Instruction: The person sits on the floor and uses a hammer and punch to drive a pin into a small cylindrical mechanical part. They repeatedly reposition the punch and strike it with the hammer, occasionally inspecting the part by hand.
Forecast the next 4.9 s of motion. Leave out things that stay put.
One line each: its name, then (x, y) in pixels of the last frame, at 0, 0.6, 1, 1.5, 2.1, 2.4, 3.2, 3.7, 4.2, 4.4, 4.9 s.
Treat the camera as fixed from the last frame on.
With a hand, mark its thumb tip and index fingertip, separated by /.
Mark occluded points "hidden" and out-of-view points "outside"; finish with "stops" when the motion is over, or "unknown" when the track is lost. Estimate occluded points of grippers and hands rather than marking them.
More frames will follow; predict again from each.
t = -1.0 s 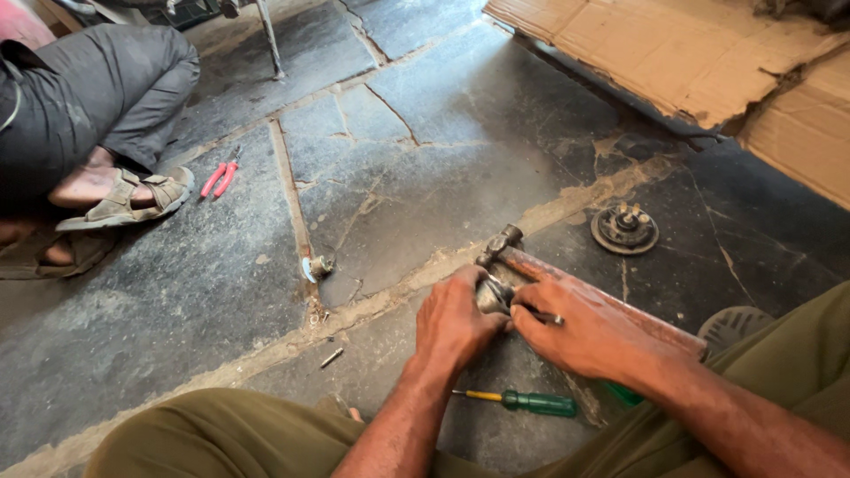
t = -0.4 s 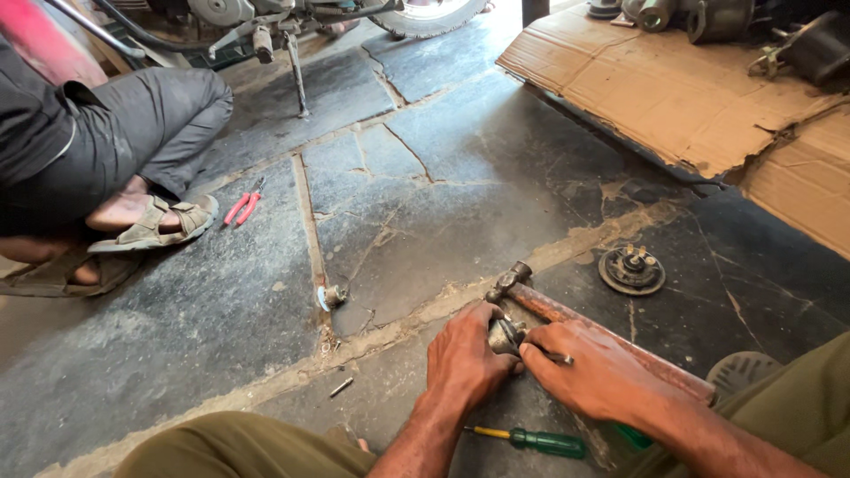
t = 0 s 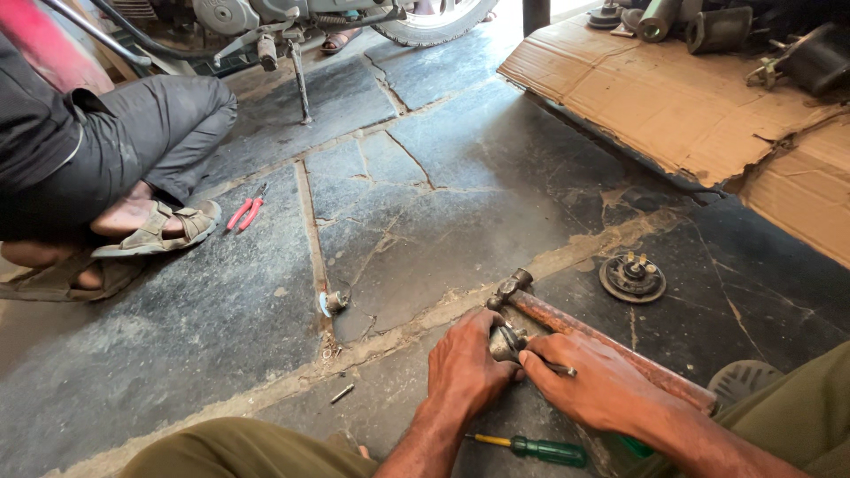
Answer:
small cylindrical metal part: (503, 343) (505, 339) (503, 333) (500, 332) (492, 324) (492, 317) (478, 325) (476, 330) (477, 333) stops
thin steel punch: (545, 361) (549, 365) (564, 342) (574, 319) (575, 303) (570, 304) (543, 363) (520, 384) stops
wooden-handled ball-peen hammer: (596, 341) (596, 341) (596, 341) (596, 341) (596, 341) (596, 341) (596, 341) (585, 332) (573, 324) (581, 328) (582, 331)
left hand: (521, 369)/(500, 324) (523, 359)/(500, 320) (522, 357)/(497, 318) (522, 361)/(487, 315) (518, 347)/(482, 312) (518, 338)/(480, 310) (493, 343)/(464, 316) (483, 356)/(444, 322) (490, 358)/(446, 325) (487, 359)/(444, 326) (484, 363)/(438, 321)
right hand: (530, 363)/(530, 346) (523, 365)/(530, 358) (529, 330)/(532, 353) (539, 317)/(539, 303) (554, 300)/(549, 289) (554, 300)/(548, 289) (523, 377)/(550, 376) (557, 336)/(570, 299) (558, 315)/(568, 306) (559, 305)/(562, 323) (560, 311)/(564, 330)

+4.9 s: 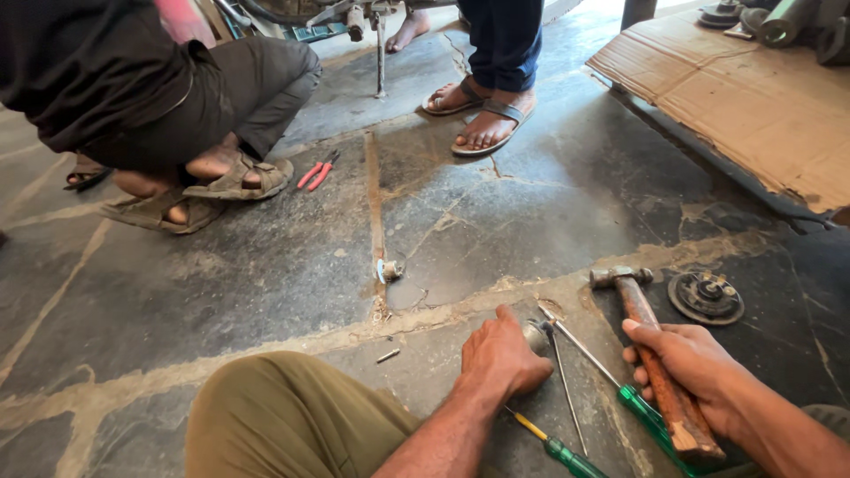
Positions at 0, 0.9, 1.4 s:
wooden-handled ball-peen hammer: (652, 352) (643, 358) (631, 351)
right hand: (627, 327)/(628, 348) (618, 337)/(621, 357) (607, 335)/(614, 353)

